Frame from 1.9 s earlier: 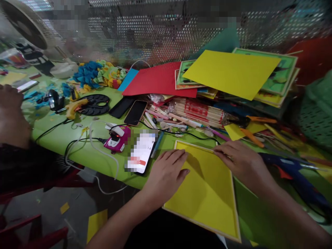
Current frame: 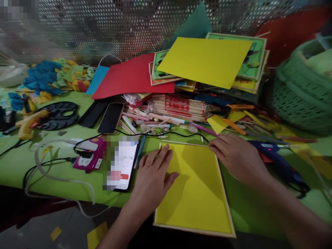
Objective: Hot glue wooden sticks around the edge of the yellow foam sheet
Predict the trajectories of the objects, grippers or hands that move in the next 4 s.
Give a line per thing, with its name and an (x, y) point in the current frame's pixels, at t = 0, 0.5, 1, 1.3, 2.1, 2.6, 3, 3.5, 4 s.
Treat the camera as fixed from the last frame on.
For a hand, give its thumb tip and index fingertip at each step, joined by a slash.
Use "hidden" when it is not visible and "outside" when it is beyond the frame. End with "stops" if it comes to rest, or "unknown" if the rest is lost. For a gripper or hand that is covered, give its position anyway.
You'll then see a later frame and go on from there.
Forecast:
blue hot glue gun: (271, 151) (271, 151) (316, 147) outside (210, 146) (197, 146) (194, 147) stops
thin wooden stick: (186, 143) (182, 137) stops
left hand: (175, 171)/(172, 152) (173, 172)/(174, 157) (171, 172)/(174, 162) (171, 171)/(175, 162) (171, 183)/(172, 170) stops
right hand: (212, 146)/(212, 148) (248, 138)/(245, 135) unknown

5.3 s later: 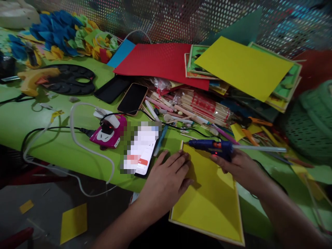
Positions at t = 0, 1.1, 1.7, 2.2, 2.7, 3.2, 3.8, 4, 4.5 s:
blue hot glue gun: (215, 147) (218, 148) (224, 150) (226, 151) (228, 151) (232, 153) (226, 151) (230, 152) (233, 153)
right hand: (210, 156)/(221, 167) (213, 156)/(227, 169) (218, 158)/(234, 173) (220, 159)/(233, 173) (222, 160)/(234, 173) (225, 162)/(231, 170) (221, 159)/(227, 169) (223, 159)/(231, 170) (227, 160)/(244, 177)

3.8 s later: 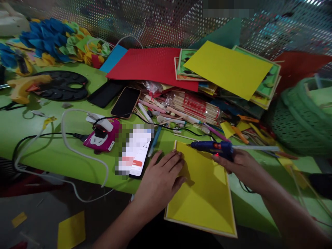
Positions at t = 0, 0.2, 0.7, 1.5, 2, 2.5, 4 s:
blue hot glue gun: (217, 148) (220, 149) (222, 150) (223, 150) (229, 152) (226, 151) (233, 153)
left hand: (184, 176)/(186, 162) (184, 176)/(186, 162) (184, 176)/(185, 162) (184, 175)/(185, 162) (184, 175)/(186, 162) (184, 175)/(186, 162) (196, 186)/(198, 170)
right hand: (212, 156)/(219, 165) (214, 156)/(222, 166) (217, 157)/(234, 172) (217, 157)/(233, 170) (223, 159)/(242, 174) (221, 159)/(234, 171) (228, 161)/(236, 171)

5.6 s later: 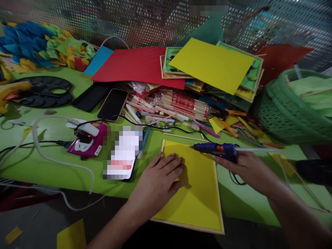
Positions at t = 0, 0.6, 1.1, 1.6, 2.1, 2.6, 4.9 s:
blue hot glue gun: (219, 149) (224, 151) (227, 152) (227, 152) (228, 152) (228, 151) (234, 154)

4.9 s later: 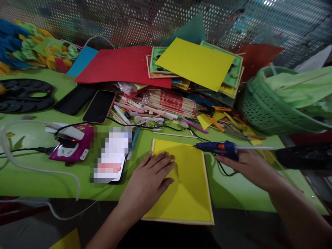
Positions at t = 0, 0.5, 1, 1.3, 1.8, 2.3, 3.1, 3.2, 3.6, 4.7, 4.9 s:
blue hot glue gun: (220, 148) (224, 148) (228, 149) stops

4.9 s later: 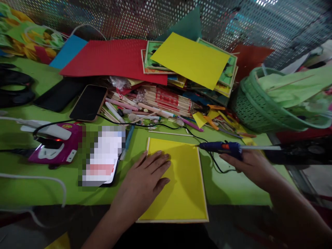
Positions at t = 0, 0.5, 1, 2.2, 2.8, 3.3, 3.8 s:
blue hot glue gun: (225, 148) (222, 147) (228, 147) (222, 148) (219, 147) stops
right hand: (220, 154)/(236, 165) (218, 153)/(232, 165) (222, 154)/(221, 156) (218, 154)/(231, 165) (214, 152)/(228, 163) stops

